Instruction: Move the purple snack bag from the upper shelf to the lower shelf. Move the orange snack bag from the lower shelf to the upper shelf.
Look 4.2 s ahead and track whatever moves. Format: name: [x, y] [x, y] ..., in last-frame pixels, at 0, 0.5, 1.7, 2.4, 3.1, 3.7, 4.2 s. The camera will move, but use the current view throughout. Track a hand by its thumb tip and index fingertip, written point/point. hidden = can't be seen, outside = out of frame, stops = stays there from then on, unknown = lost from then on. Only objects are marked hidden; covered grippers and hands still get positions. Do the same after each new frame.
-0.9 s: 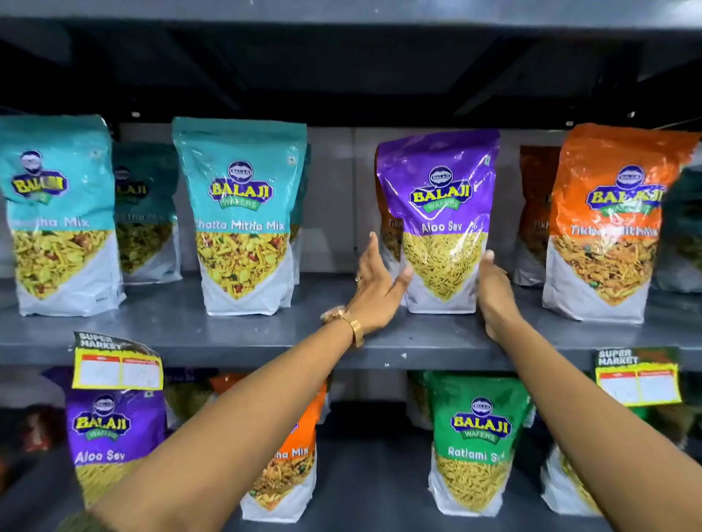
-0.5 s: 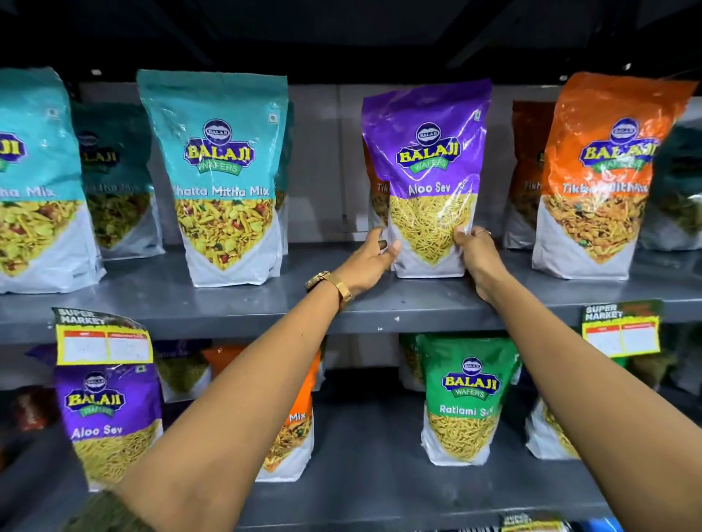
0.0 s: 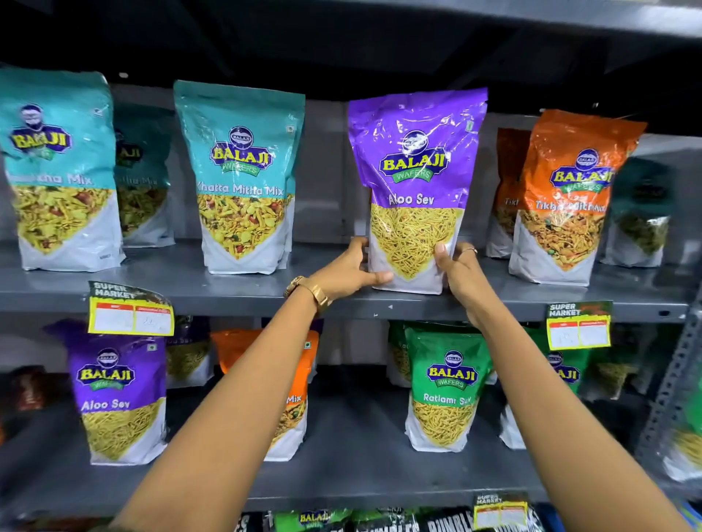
purple Aloo Sev snack bag: [415, 192] [418, 242] [342, 392] stops
orange Tikha Mitha Mix snack bag: [283, 397] [283, 397] [283, 397] [262, 386] [202, 433] [260, 445] [421, 180]
left hand: [393, 280]/[375, 250] [373, 373]/[354, 316] [327, 461]/[300, 430] [278, 439]/[252, 409] [224, 496]/[188, 467] outside [403, 260]/[376, 263]
right hand: [435, 242]/[438, 249] [441, 333]/[443, 300] [346, 460]/[365, 428] [266, 509]/[309, 477] [251, 521]/[283, 466] [319, 526]/[311, 489] [451, 259]/[437, 248]

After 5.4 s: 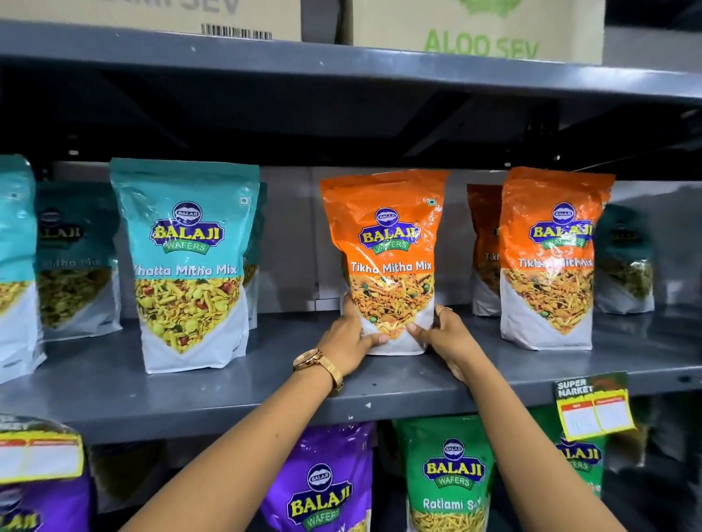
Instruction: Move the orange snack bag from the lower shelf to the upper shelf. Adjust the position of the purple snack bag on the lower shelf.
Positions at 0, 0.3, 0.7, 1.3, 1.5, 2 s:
left hand: [387, 334]/[353, 291] [383, 340]/[356, 285] [381, 342]/[354, 285] [385, 329]/[330, 257] [364, 437]/[335, 380] outside
right hand: [401, 326]/[406, 310] [410, 327]/[410, 311] [408, 328]/[412, 308] [437, 330]/[461, 297] [410, 439]/[403, 421] outside/[365, 520]

